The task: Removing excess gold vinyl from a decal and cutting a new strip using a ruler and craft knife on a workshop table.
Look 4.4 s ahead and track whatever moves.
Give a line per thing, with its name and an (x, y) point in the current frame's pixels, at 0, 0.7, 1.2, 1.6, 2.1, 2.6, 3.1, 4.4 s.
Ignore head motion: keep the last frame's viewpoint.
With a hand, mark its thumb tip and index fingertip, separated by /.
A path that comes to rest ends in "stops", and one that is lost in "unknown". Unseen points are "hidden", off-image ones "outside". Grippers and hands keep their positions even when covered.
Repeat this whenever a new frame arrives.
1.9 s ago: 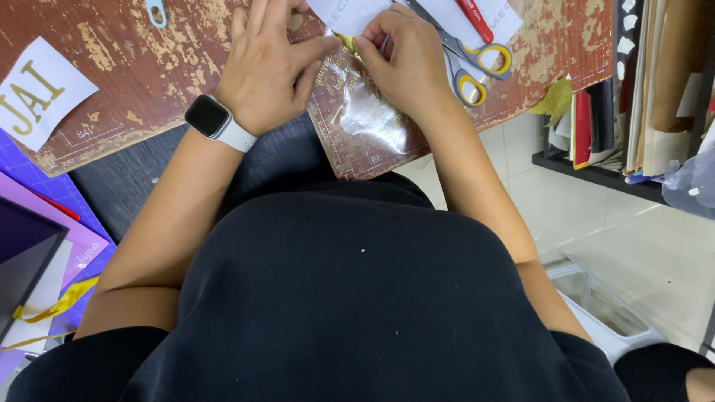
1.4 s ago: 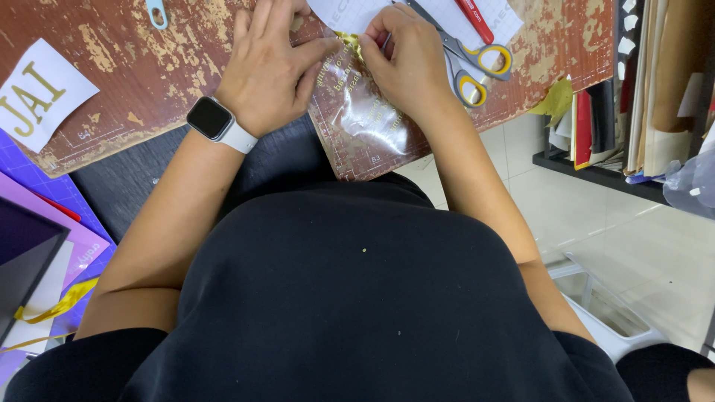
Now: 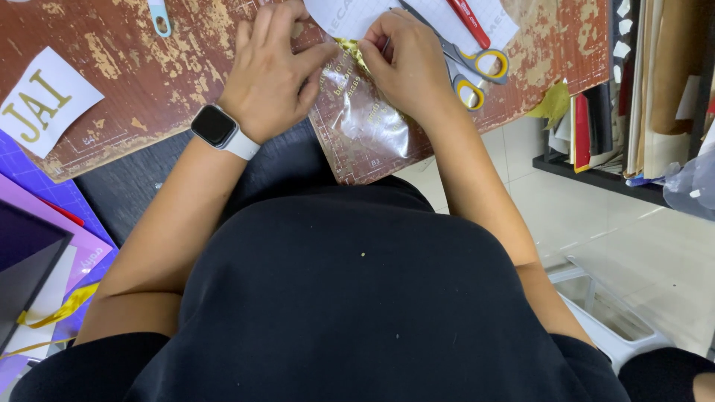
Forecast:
left hand: (314, 68)/(332, 46) (314, 70)/(333, 46) (312, 69)/(333, 48) (315, 62)/(337, 50) (314, 57)/(322, 23) (315, 62)/(328, 48) (316, 67)/(336, 50) (316, 73)/(339, 46)
right hand: (367, 43)/(375, 57) (367, 44)/(376, 53) (368, 43)/(377, 54) (367, 42)/(376, 54) (369, 46)/(375, 56) (361, 51)/(369, 55) (364, 52)/(373, 60) (349, 45)/(370, 59)

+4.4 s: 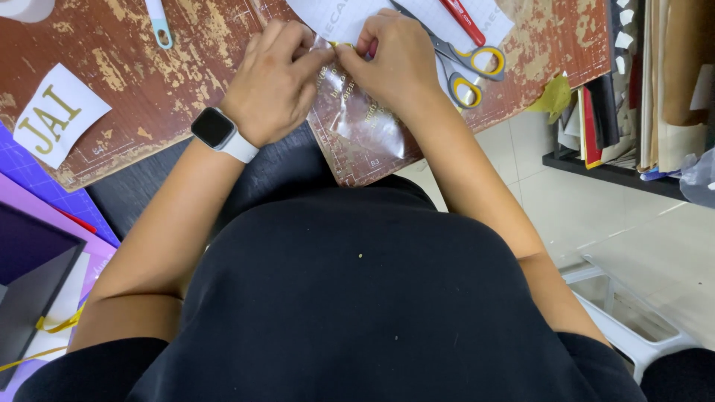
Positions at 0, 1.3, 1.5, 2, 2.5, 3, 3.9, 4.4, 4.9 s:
clear sheet with gold vinyl decal: (356, 100) (351, 102) (352, 103) (353, 107) (362, 102) (366, 104) (380, 115) (391, 117) (384, 116)
left hand: (311, 77)/(333, 49) (311, 58)/(322, 47) (311, 56)/(322, 47) (314, 57)/(322, 53) (361, 154)/(364, 132) (363, 149)/(363, 136) (365, 89)/(375, 80) (366, 93)/(372, 94) (364, 96)/(372, 93)
right hand: (343, 48)/(365, 61) (352, 43)/(370, 59) (354, 44)/(373, 58) (375, 88)/(378, 90) (380, 79)/(386, 88) (382, 77)/(384, 87) (387, 90)/(385, 87) (438, 60)/(438, 55) (466, 17)/(469, 26)

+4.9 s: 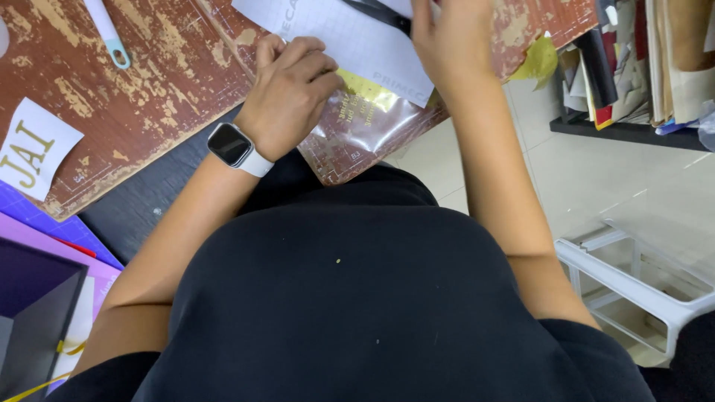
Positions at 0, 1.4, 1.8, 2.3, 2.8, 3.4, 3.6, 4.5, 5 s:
red-handled tweezers: hidden (372, 87) (371, 86) (374, 83) (390, 104) (391, 112) (390, 114) (410, 116) (414, 107)
left hand: (332, 89)/(339, 85) (342, 76)/(331, 87) (349, 78)/(335, 83) (348, 75)/(335, 82) (350, 72)/(335, 79) (357, 71)/(337, 74) (357, 71)/(337, 72) (358, 70)/(344, 65) (355, 69)/(343, 66)
right hand: outside (375, 86)/(369, 84) (376, 90)/(369, 79) (383, 88)/(372, 75) (396, 108)/(392, 96) (394, 115)/(391, 105) (393, 118)/(391, 106) (390, 111)/(395, 106) (394, 101)/(400, 103)

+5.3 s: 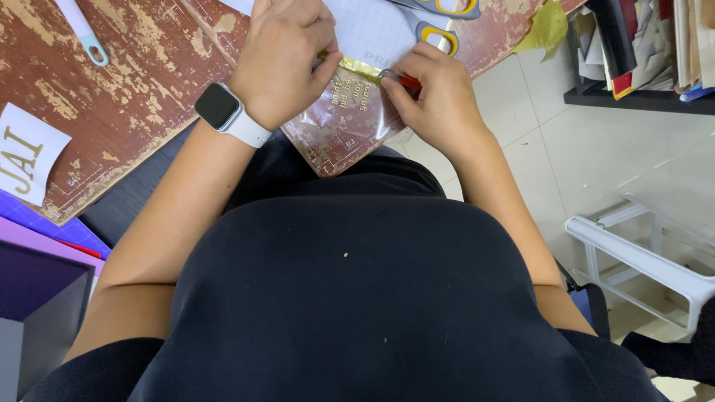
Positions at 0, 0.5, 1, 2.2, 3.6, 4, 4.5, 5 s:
clear sheet with gold vinyl decal: (344, 94) (341, 95) (343, 95) (356, 98) stops
red-handled tweezers: (409, 82) (409, 79) (408, 75) (429, 77) (384, 74) (384, 72) (385, 86) (380, 84)
left hand: (337, 53)/(324, 52) (335, 50)/(323, 52) (340, 66)/(335, 49) (352, 59)/(338, 71) (341, 56)/(345, 67) (353, 52)/(344, 64) stops
right hand: (386, 79)/(393, 83) (387, 76)/(395, 78) (389, 75)/(397, 80) (400, 90)/(405, 61) (388, 71)/(385, 68) (389, 71)/(385, 66) (392, 81)/(390, 77) (387, 79)/(388, 76)

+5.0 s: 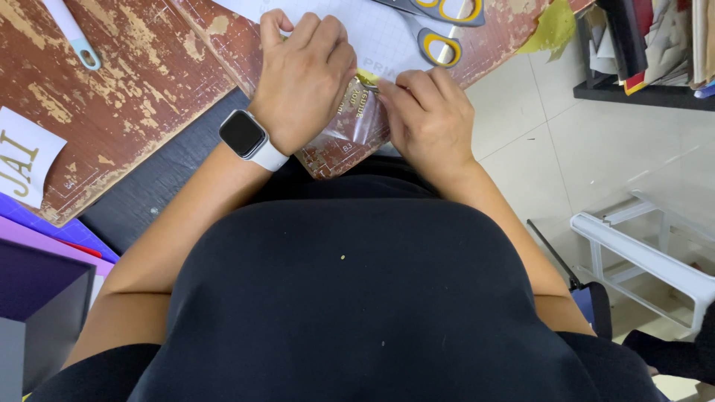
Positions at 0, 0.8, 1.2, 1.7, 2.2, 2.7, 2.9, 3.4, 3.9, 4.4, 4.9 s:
red-handled tweezers: (377, 89) (373, 88) (374, 89) (390, 89) (421, 110) (410, 104) (411, 96) (410, 85) (409, 81) (411, 77) (412, 73)
left hand: (352, 52)/(339, 64) (345, 53)/(341, 64) (349, 48)/(341, 60) (351, 52)/(345, 63) (360, 88)/(356, 72) (363, 67)/(349, 71) (371, 89)/(358, 53) (378, 106)/(360, 41) (377, 106)/(358, 41) (376, 107)/(357, 45) (376, 106)/(356, 53)
right hand: (384, 84)/(384, 82) (382, 84)/(382, 86) (384, 86)/(382, 87) (391, 88)/(389, 73) (383, 105)/(396, 94) (390, 94)/(389, 93) (391, 87)/(392, 87) (397, 84)/(392, 79) (391, 76)/(393, 74) stops

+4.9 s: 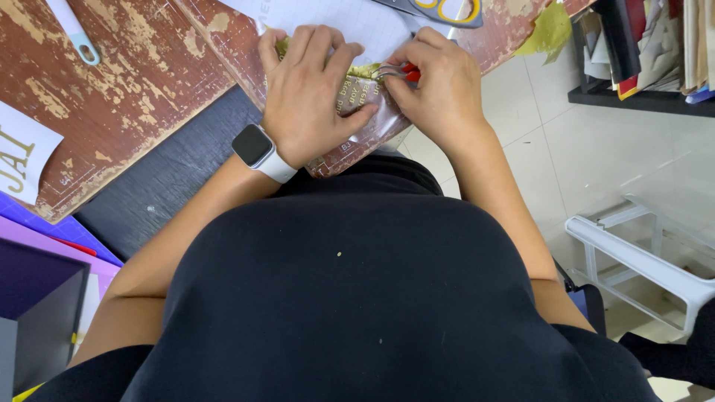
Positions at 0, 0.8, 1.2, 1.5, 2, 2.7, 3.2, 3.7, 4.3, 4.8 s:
clear sheet with gold vinyl decal: (352, 94) (360, 100) (358, 99) (357, 97) (347, 97) (338, 92) stops
red-handled tweezers: (411, 73) (415, 67) (414, 68) (413, 72) (413, 73) (413, 70) (413, 71) (413, 71) (413, 75) (416, 139)
left hand: (375, 105)/(356, 52) (355, 57)/(350, 64) (357, 55)/(351, 61) (359, 51)/(351, 60) (362, 55)/(355, 58) (346, 58)/(344, 48) (337, 52)/(335, 49) (335, 47)/(337, 46) (340, 51)/(337, 45) (340, 50)/(338, 44)
right hand: (391, 74)/(392, 68) (393, 69)/(395, 68) (398, 71)/(395, 69) (398, 74)/(394, 71) (405, 76)/(395, 70) (399, 69)/(395, 67) (396, 67)/(397, 67) (398, 68)/(397, 69) (397, 69)/(399, 70) (387, 114)/(383, 105)

